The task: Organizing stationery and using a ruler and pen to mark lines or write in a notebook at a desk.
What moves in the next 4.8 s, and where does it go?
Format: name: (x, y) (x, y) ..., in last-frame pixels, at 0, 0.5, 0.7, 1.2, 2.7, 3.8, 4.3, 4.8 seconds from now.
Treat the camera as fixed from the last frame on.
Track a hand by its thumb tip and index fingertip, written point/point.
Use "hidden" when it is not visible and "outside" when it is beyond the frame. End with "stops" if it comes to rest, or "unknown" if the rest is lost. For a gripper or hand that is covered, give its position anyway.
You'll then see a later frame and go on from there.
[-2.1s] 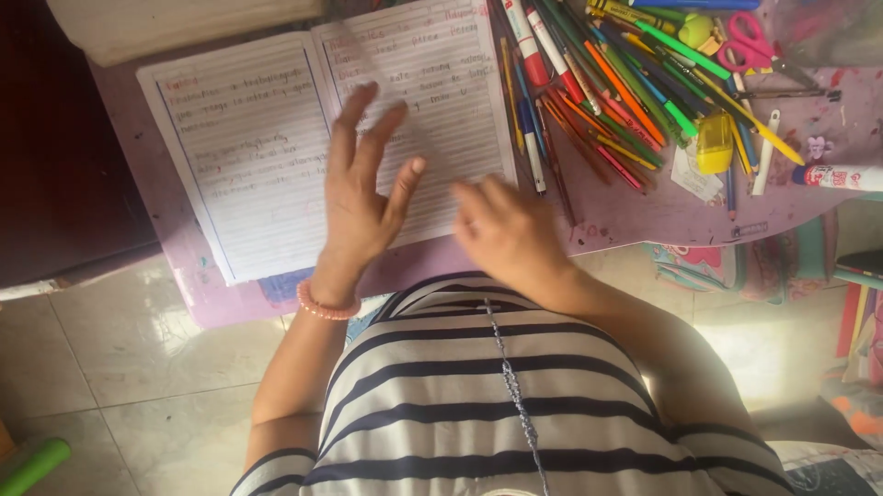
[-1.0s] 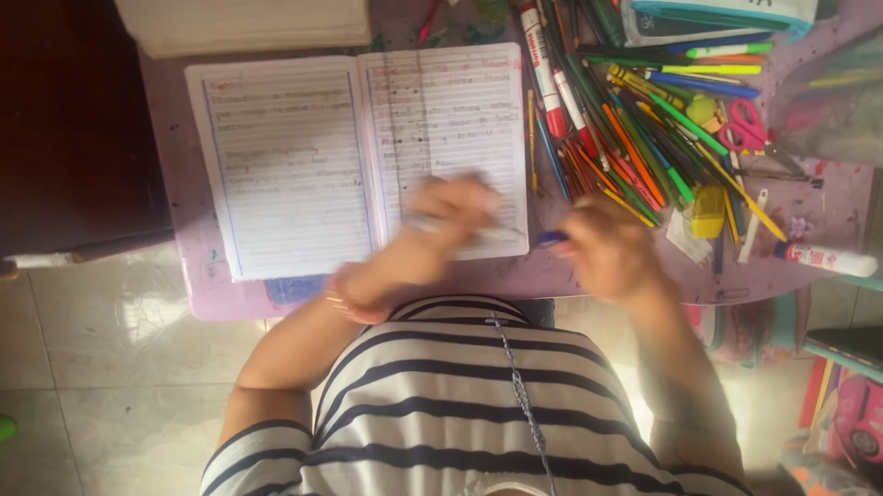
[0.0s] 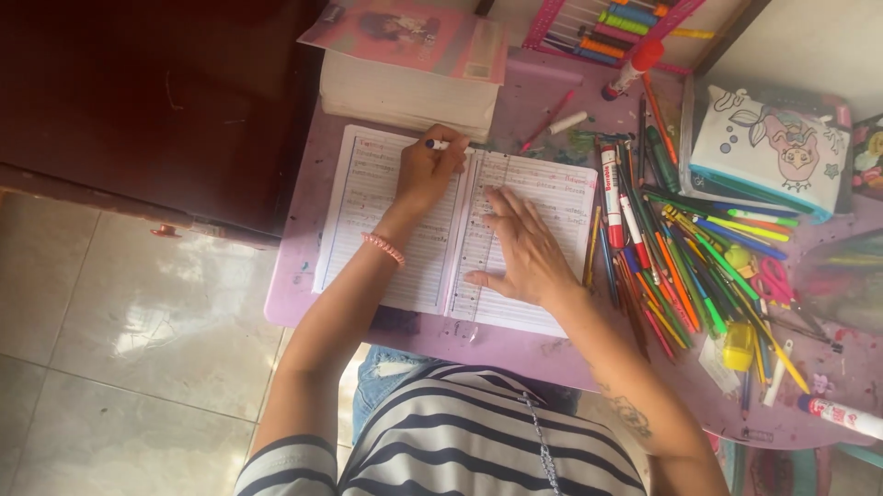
clear plastic ruler: (483, 237) (553, 252) (585, 250) (598, 246) (601, 246) (633, 239) (512, 224) (422, 219)
white pen with blue end: (447, 146) (503, 152) (566, 141) (590, 143) (534, 268) (371, 278) (296, 263) (300, 220)
open lined notebook: (458, 231) (458, 231) (458, 231) (458, 231) (458, 231) (453, 210) (462, 209) (467, 214)
left hand: (465, 138)/(462, 144) (514, 151)/(513, 141) (581, 150)/(571, 153) (606, 150)/(594, 145) (562, 281)/(564, 270) (418, 271)/(393, 264) (329, 263)/(317, 267) (309, 241)/(313, 208)
right hand: (468, 280)/(487, 211) (535, 285)/(563, 213) (570, 280)/(596, 207) (584, 282)/(601, 205) (592, 282)/(611, 201) (679, 329)/(686, 339) (474, 295)/(488, 246) (367, 284)/(364, 216)

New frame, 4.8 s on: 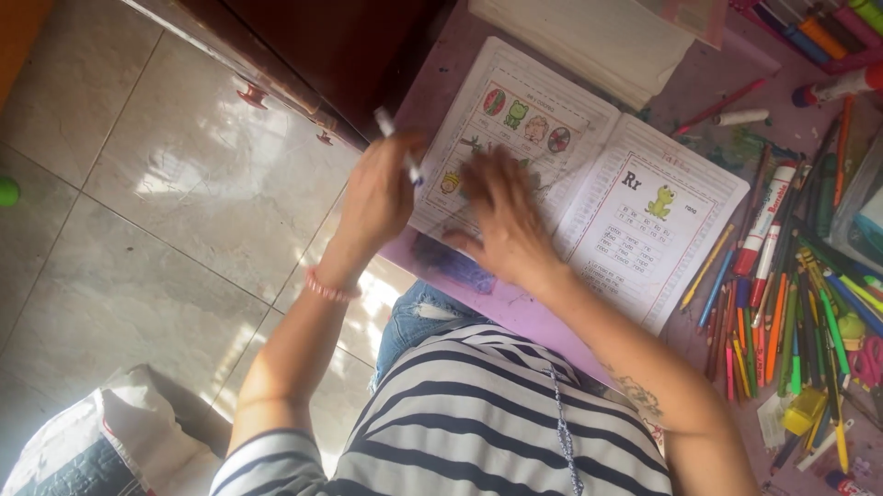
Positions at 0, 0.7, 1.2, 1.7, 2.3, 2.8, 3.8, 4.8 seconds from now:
clear plastic ruler: (531, 190) (474, 143) (469, 153) (468, 158) (470, 155) (483, 159) (600, 194) (596, 193)
white pen with blue end: (399, 146) (472, 37) (481, 51) (448, 115) (410, 189) (384, 170) (626, 85) (533, 244)
left hand: (398, 172)/(418, 138) (492, 40)/(485, 38) (501, 57)/(490, 54) (504, 62)/(499, 55) (433, 193)/(422, 190) (412, 170)/(410, 168) (643, 93)/(626, 89) (544, 250)/(532, 246)
right hand: (443, 238)/(467, 164) (448, 204)/(491, 126) (442, 206)/(482, 125) (442, 210)/(480, 129) (438, 213)/(474, 133) (458, 222)/(495, 138) (561, 252)/(611, 171) (563, 251)/(609, 166)

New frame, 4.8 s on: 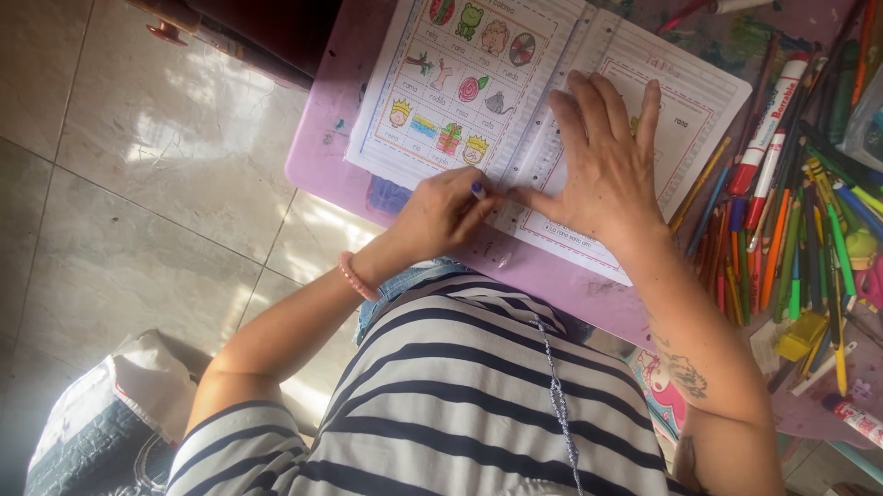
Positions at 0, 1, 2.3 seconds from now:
clear plastic ruler: (549, 131) (573, 138) (565, 136)
white pen with blue end: (481, 196) outside hidden
left hand: (493, 201)/(481, 197) outside (609, 15)/(598, 8)
right hand: (518, 199)/(562, 98) (561, 208)/(547, 168) (536, 188)/(587, 66)

